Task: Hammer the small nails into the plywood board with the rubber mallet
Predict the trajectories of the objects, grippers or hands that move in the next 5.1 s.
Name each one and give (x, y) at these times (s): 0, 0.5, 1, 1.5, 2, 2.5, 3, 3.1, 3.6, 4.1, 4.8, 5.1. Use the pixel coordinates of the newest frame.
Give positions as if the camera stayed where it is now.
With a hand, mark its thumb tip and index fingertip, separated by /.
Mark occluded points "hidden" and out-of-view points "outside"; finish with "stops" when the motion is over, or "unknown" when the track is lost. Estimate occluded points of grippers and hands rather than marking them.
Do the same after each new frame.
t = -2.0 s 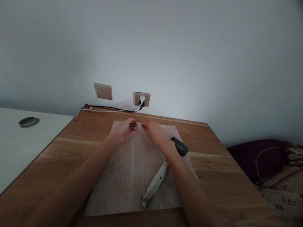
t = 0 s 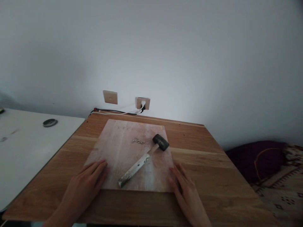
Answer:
plywood board: (133, 151) (109, 151) (129, 157) (148, 170) (149, 167) stops
rubber mallet with white handle: (145, 158) (145, 158) (145, 158) (145, 158) (179, 180) (190, 175) (188, 175) (189, 175) (188, 176) (189, 176) (191, 174) (191, 170)
small metal nail: hidden hidden hidden hidden hidden hidden (160, 138) (166, 137) (172, 139) stops
right hand: (172, 179)/(168, 168) (141, 183)/(138, 169) (168, 178)/(164, 172) (189, 181)/(186, 171) (174, 169)/(173, 174) (185, 168)/(190, 156) (183, 167)/(186, 158) (184, 167)/(186, 159) (184, 167)/(185, 158) (184, 169)/(185, 158) (183, 166)/(182, 160) (185, 161)/(183, 156)

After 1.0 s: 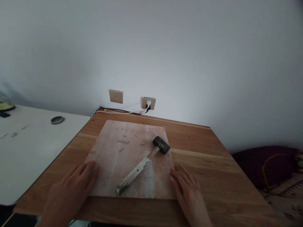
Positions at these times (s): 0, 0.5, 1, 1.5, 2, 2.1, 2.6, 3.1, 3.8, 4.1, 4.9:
plywood board: (133, 156) (152, 170) (152, 168) stops
rubber mallet with white handle: (144, 163) (144, 163) (184, 182) (196, 178) (194, 177) (194, 177) (194, 178) (194, 178) (196, 176) (196, 172) (191, 167)
small metal nail: hidden hidden hidden hidden (165, 139) (171, 138) (177, 141) (177, 141) (178, 141) (178, 140) hidden
left hand: (85, 177)/(95, 170) (138, 164)/(141, 164) (143, 153)/(148, 151) (145, 154)/(146, 157) (163, 142)/(163, 143) (167, 140)/(169, 141) (175, 139)/(176, 142) (175, 140)/(178, 141) (175, 141)/(179, 142) (174, 141)/(179, 139) (167, 143)/(169, 141)
right hand: (172, 180)/(168, 174) (195, 185)/(191, 174) (179, 172)/(178, 176) (190, 170)/(196, 158) (188, 170)/(190, 161) (189, 169)/(191, 161) (189, 170)/(190, 161) (189, 171)/(190, 160) (188, 169)/(187, 162) (191, 164)/(188, 158) (186, 158)/(183, 152)

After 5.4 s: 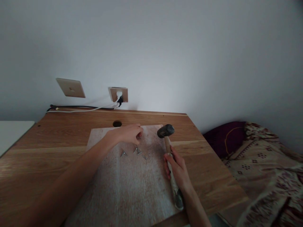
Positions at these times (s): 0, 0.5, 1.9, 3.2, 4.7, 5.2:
rubber mallet with white handle: (170, 160) (170, 159) (162, 158) stops
small metal nail: (140, 139) (148, 133) (147, 133) (148, 134) hidden hidden
left hand: (136, 141)/(138, 139) (147, 134)/(148, 136) (145, 135)/(150, 128) (140, 136)/(142, 136) (137, 132)/(140, 131) (134, 137)/(136, 137)
right hand: (164, 153)/(163, 153) (164, 153)/(162, 152) (155, 155)/(156, 144) stops

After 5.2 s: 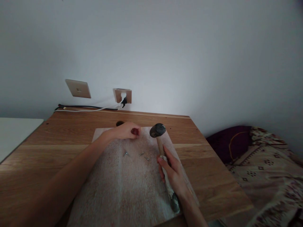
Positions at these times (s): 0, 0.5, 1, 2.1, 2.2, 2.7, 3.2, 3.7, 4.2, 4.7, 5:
rubber mallet with white handle: (164, 161) (154, 161) (151, 161) (158, 159) (158, 159) (155, 159) (145, 161) (147, 161) (163, 155) (157, 157) (148, 162)
left hand: (136, 138)/(138, 138) (139, 138)/(141, 133) (137, 138)/(142, 128) (130, 136)/(134, 136) (128, 137)/(132, 137) (128, 137)/(131, 137) (128, 139)/(134, 130) (128, 138)/(132, 130) (149, 162)/(147, 165) (124, 136)/(126, 137) (123, 138)/(126, 137)
right hand: (157, 156)/(159, 144) (148, 158)/(147, 145) (145, 157)/(144, 145) (151, 154)/(150, 144) (151, 154)/(150, 145) (148, 155)/(148, 142) (137, 159)/(139, 145) (140, 158)/(140, 145) (157, 148)/(157, 148) (150, 151)/(149, 145) (140, 158)/(138, 147)

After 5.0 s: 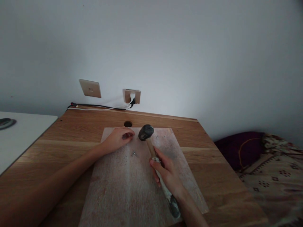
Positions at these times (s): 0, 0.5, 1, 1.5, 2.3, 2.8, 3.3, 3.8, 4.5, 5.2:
rubber mallet with white handle: (156, 163) (153, 156) (150, 159) (150, 160) (152, 157) (152, 157) (151, 158) (149, 159) (145, 160) (154, 156)
left hand: (131, 137)/(134, 137) (131, 137)/(134, 137) (132, 139)/(134, 131) (128, 138)/(129, 131) (125, 135)/(128, 138) (123, 136)/(125, 138) (127, 137)/(127, 137) (127, 138)/(128, 138) (126, 137)/(130, 129) (133, 159)/(134, 158)
right hand: (149, 158)/(146, 148) (145, 151)/(143, 141) (143, 156)/(141, 143) (142, 157)/(140, 145) (145, 154)/(144, 142) (144, 155)/(143, 143) (144, 155)/(144, 142) (142, 156)/(142, 143) (138, 158)/(136, 146) (146, 151)/(146, 138)

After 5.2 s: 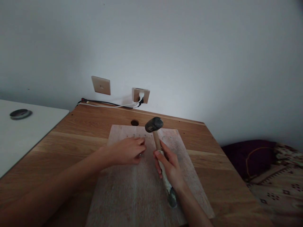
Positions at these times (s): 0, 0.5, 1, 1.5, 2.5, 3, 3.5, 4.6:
plywood board: (147, 172) (147, 172) (147, 172) (147, 172) (147, 172) (147, 172) (145, 174) (189, 171)
rubber mallet with white handle: (160, 156) (159, 156) (156, 156) (143, 160) (151, 163) (167, 180) (161, 177) (161, 177)
small metal nail: (142, 154) (127, 134) (128, 134) (126, 135) hidden hidden (127, 135) (127, 135)
left hand: (139, 158)/(140, 157) (123, 136)/(123, 139) (127, 136)/(131, 137) (129, 137)/(133, 131) (127, 137)/(132, 130) (128, 132)/(130, 128) (124, 156)/(123, 146) (179, 180)/(179, 162)
right hand: (154, 150)/(153, 138) (153, 152)/(151, 140) (150, 153)/(148, 141) (136, 157)/(133, 143) (147, 158)/(148, 143) (163, 169)/(160, 175) (177, 183)/(175, 174) (246, 202)/(231, 187)

